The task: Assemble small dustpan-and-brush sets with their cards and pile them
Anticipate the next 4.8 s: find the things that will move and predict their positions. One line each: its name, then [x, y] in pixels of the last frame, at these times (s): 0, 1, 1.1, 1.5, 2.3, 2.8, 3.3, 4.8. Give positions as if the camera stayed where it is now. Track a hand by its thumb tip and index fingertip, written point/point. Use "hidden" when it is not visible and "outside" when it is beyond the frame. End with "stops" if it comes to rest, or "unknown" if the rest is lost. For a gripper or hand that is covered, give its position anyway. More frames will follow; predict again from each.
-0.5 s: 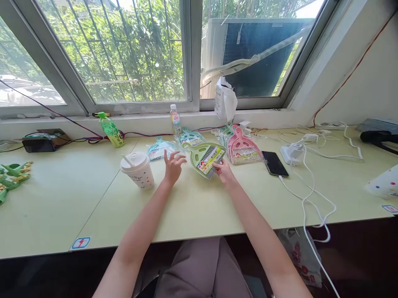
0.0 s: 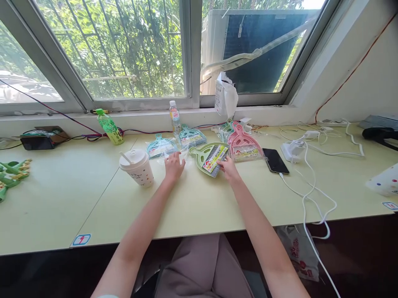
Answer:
green dustpan-and-brush set with card: [210, 157] [204, 157] [202, 157] [202, 154] [204, 154] [204, 153] [204, 153] [178, 175]
clear plastic bag: [170, 160] [174, 147] [176, 145] [170, 141] [188, 143] [194, 141] [191, 143] hidden
left hand: [182, 160]/[182, 154] [178, 155]/[182, 150] [184, 156]/[186, 149] [173, 148]/[169, 144] [197, 159]/[202, 159] [198, 160]/[200, 156] [202, 162]/[201, 157] unknown
right hand: [217, 162]/[219, 156] [211, 162]/[214, 156] [208, 162]/[210, 156] [208, 161]/[211, 155] [210, 161]/[214, 155] [208, 160]/[214, 155] [208, 161]/[213, 155] [193, 177]/[189, 168]

